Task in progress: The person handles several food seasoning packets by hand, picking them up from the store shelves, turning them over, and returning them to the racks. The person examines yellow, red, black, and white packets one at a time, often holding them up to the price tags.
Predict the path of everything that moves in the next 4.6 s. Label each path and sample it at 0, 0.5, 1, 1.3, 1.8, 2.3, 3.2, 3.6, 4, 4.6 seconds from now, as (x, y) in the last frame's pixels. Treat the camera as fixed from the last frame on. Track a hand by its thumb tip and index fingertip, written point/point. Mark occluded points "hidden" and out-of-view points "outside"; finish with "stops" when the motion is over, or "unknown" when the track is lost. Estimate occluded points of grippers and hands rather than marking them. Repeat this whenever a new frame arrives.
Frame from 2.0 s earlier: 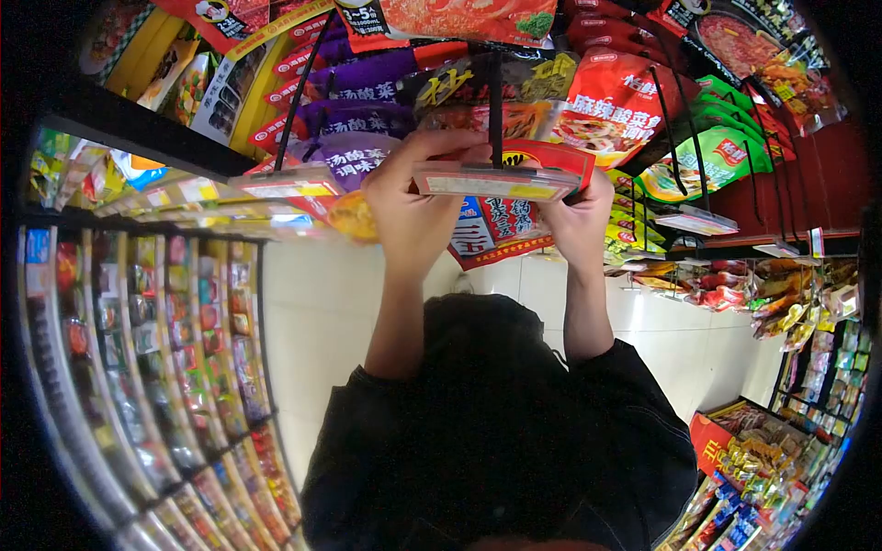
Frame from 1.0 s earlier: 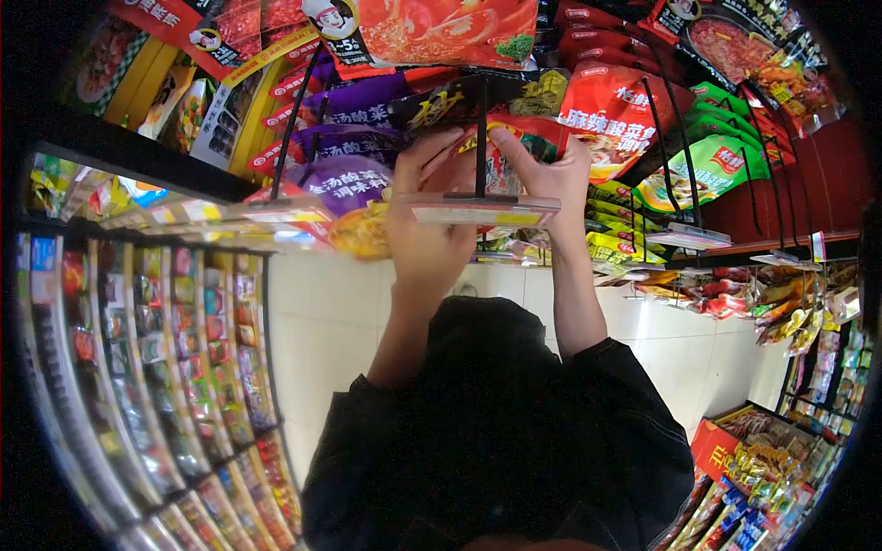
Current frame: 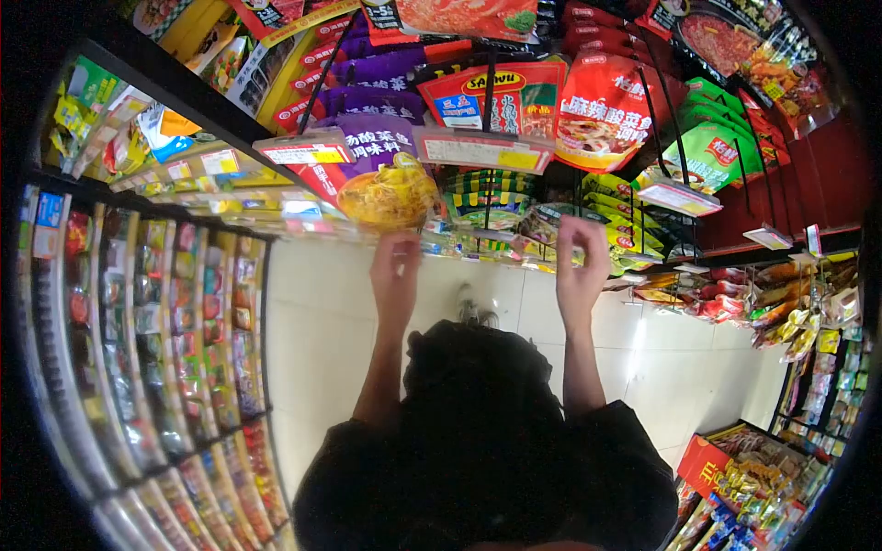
left hand: (416, 247)/(414, 240) (481, 332)/(477, 330) (498, 378)/(500, 374) (459, 376)/(466, 377) (439, 365)/(445, 365) (322, 224)/(305, 206) (422, 400)/(430, 392) (446, 364)/(447, 359) (433, 346)/(430, 347) (317, 201)/(302, 191)
right hand: (562, 233)/(567, 221) (496, 338)/(488, 315) (477, 381)/(471, 351) (458, 394)/(452, 376) (429, 379)/(426, 358) (461, 359)/(457, 346) (516, 345)/(508, 336) (514, 346)/(508, 333) (518, 345)/(513, 334) (519, 337)/(513, 325)

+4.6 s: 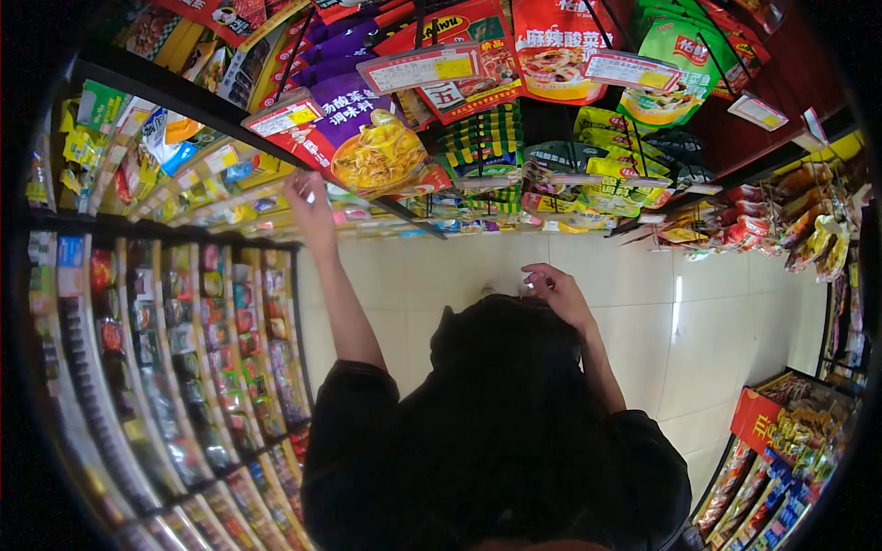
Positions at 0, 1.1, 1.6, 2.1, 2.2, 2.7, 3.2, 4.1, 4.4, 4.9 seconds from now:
black and red tomato hotpot packet: outside outside outside outside outside outside outside outside (543, 204) (498, 143)
left hand: (312, 176)/(299, 172) (343, 182)/(339, 172) (336, 195)/(331, 186) (338, 193)/(336, 184) (339, 192)/(337, 183) (331, 179)/(332, 173) (352, 239)/(341, 232) (400, 262)/(396, 252) (389, 227)/(397, 213) (458, 86)/(453, 72)

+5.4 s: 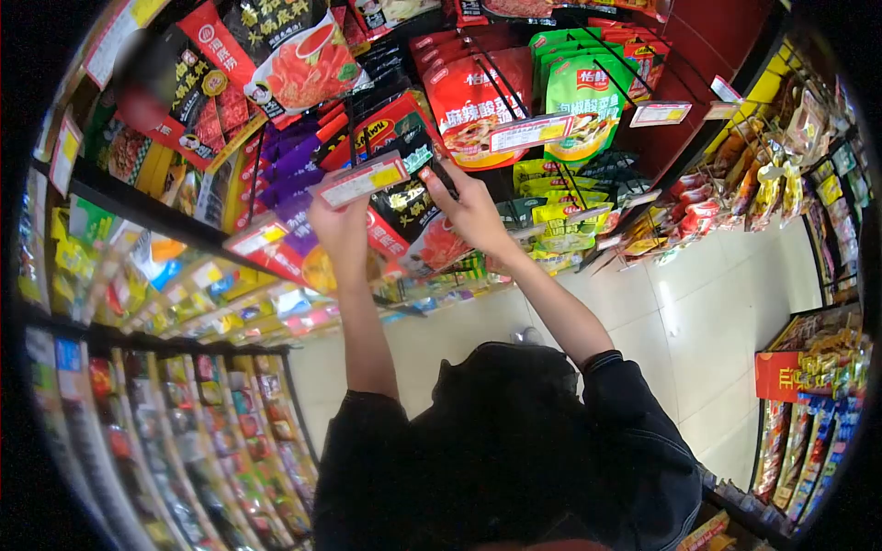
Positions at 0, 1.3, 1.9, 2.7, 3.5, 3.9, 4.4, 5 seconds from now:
black and red tomato hotpot packet: (411, 214) (390, 189) (395, 168) stops
red Sanwu seasoning packet: (645, 62) (645, 62) (645, 62) (639, 75) (684, 116) (712, 155) (691, 226) (749, 165)
left hand: (366, 182)/(351, 173) (362, 181)/(351, 168) (478, 283)/(468, 261) (488, 342)/(489, 333) (539, 305)/(537, 299) (618, 234)/(615, 227) (643, 266)/(636, 256) (648, 254)/(648, 237)
right hand: (427, 182)/(427, 172) (422, 163)/(424, 152) (447, 175)/(459, 151) (650, 108)/(636, 103) (689, 148)/(687, 138) (702, 194)/(693, 176) (721, 277)/(721, 259) (732, 166)/(743, 133)

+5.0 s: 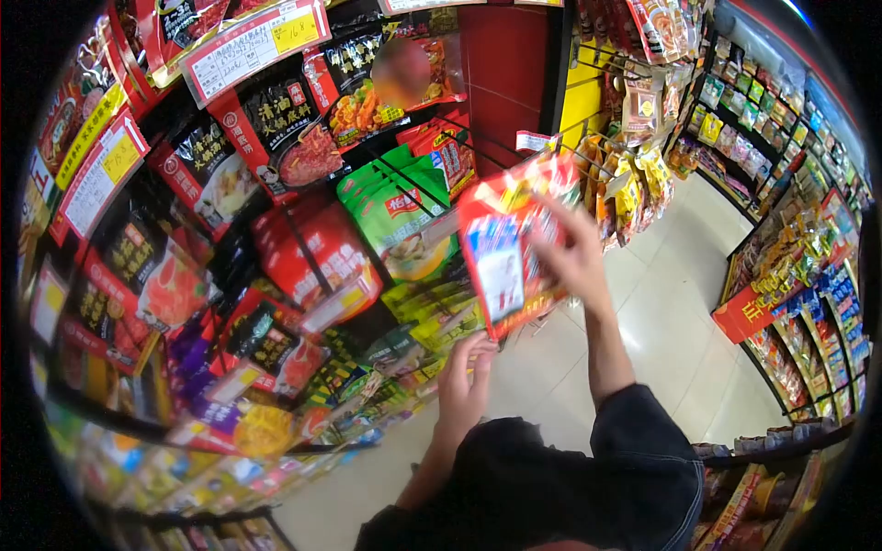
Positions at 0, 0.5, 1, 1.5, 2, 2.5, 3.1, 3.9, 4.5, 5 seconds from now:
red Sanwu seasoning packet: (521, 245) (524, 80) (514, 65) (516, 76) (435, 48) hidden hidden hidden hidden hidden
black and red tomato hotpot packet: (145, 269) (145, 269) (145, 269) (145, 269) (145, 269) (145, 269) (145, 269) (154, 288) (178, 304) (398, 420)
left hand: (489, 352)/(486, 335) (491, 375)/(496, 359) (487, 369)/(489, 354) (477, 375)/(480, 361) (471, 391)/(475, 380) (402, 437)/(408, 431) (397, 436)/(403, 433) (382, 491)/(386, 488) (372, 499)/(378, 496) (424, 461)/(420, 444)
right hand: (528, 238)/(533, 194) (538, 44)/(540, 16) (521, 29)/(525, 8) (520, 33)/(524, 9) (463, 59)/(447, 27) (505, 112)/(492, 94) (309, 335)/(291, 328) (149, 292)/(166, 280) (134, 275)/(146, 278) (436, 412)/(430, 399)

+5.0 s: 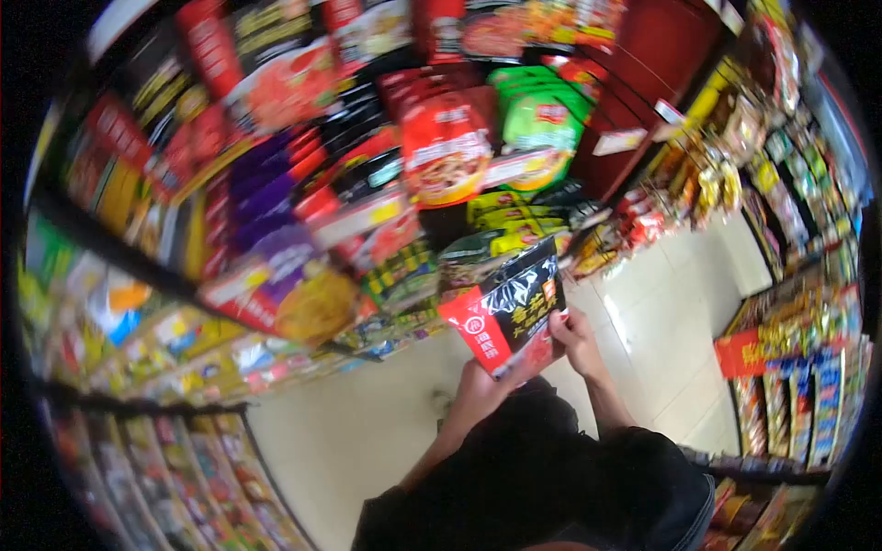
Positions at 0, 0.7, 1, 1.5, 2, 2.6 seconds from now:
black and red tomato hotpot packet: (510, 314) (617, 206) (642, 173) (636, 163) stops
left hand: (521, 366)/(513, 348) (618, 249)/(603, 245) (632, 211)/(617, 200) (629, 201)/(616, 190) (633, 198)/(619, 184) (634, 195)/(616, 181)
right hand: (551, 312)/(541, 301) (622, 204)/(628, 180) (646, 169)/(657, 149) (637, 157)/(647, 137) stops

